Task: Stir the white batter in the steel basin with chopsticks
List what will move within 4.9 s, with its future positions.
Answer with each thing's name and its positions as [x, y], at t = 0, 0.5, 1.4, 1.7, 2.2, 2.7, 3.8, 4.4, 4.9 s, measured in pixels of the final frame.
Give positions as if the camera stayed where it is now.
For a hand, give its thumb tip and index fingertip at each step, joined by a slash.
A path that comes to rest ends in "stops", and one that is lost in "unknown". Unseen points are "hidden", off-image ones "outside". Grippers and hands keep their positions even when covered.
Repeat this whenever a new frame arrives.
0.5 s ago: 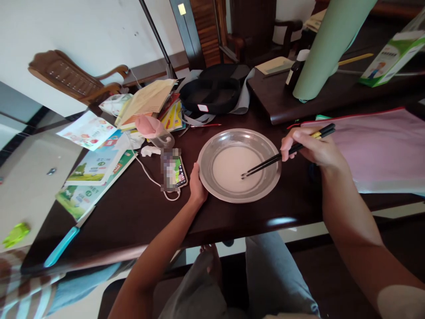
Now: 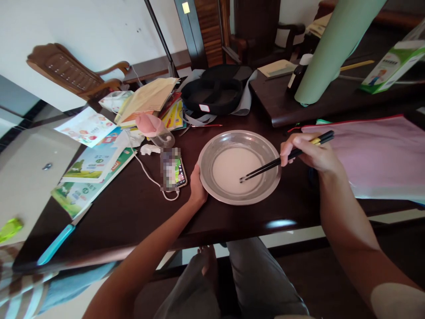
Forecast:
pair of black chopsticks with gold bands: [287, 158] [280, 160] [286, 158] [280, 153] [280, 150] [284, 148] [291, 154] [272, 160] [271, 159]
right hand: [291, 139]/[282, 157] [283, 144]/[276, 160] [289, 139]/[278, 158] [282, 138]/[271, 155] [280, 136]/[273, 154] [285, 132]/[277, 151] [295, 135]/[287, 154] [279, 149]/[271, 165] [277, 150]/[269, 165]

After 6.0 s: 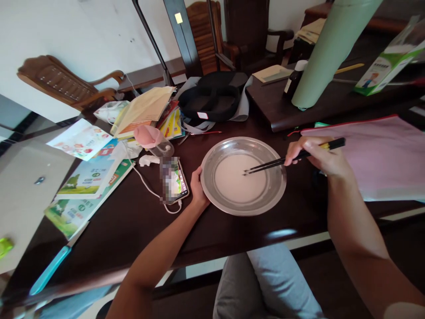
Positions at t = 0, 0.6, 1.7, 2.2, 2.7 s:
pair of black chopsticks with gold bands: [294, 158] [294, 164] [281, 160] [291, 157] [296, 158]
right hand: [300, 143]/[290, 161] [299, 148]/[288, 167] [285, 151]/[274, 166] [292, 144]/[282, 163] [298, 142]/[287, 163]

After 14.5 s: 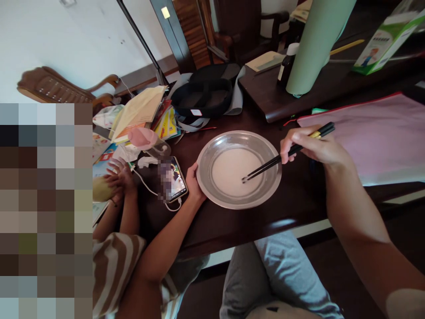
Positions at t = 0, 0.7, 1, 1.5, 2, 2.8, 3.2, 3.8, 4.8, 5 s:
pair of black chopsticks with gold bands: [288, 154] [277, 149] [273, 158] [268, 157] [267, 156] [282, 155] [284, 155] [278, 157] [268, 159] [285, 145]
right hand: [287, 136]/[281, 156] [276, 139]/[269, 156] [274, 145]/[269, 162] [271, 146]/[266, 163] [270, 146]/[264, 162] [279, 141]/[274, 160] [280, 140]/[276, 160] [276, 144]/[270, 162] [269, 149]/[264, 165] [282, 132]/[275, 151]

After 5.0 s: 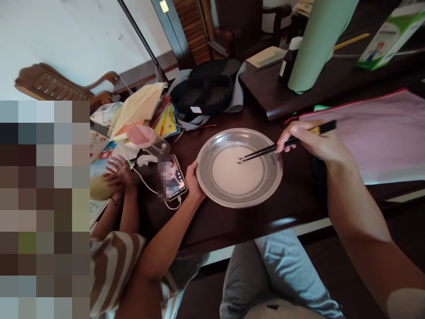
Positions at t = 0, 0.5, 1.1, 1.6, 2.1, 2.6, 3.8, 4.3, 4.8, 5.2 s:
pair of black chopsticks with gold bands: [288, 143] [291, 143] [293, 148] [290, 152] [282, 154] [275, 157] [292, 144] [292, 143] [294, 146] [291, 143]
right hand: [284, 129]/[277, 149] [288, 127]/[280, 148] [289, 132]/[281, 151] [287, 135]/[281, 155] [278, 140]/[274, 159] [274, 147]/[269, 165] [287, 128]/[279, 148] [289, 128]/[281, 148] [291, 128]/[283, 149] [286, 130]/[279, 150]

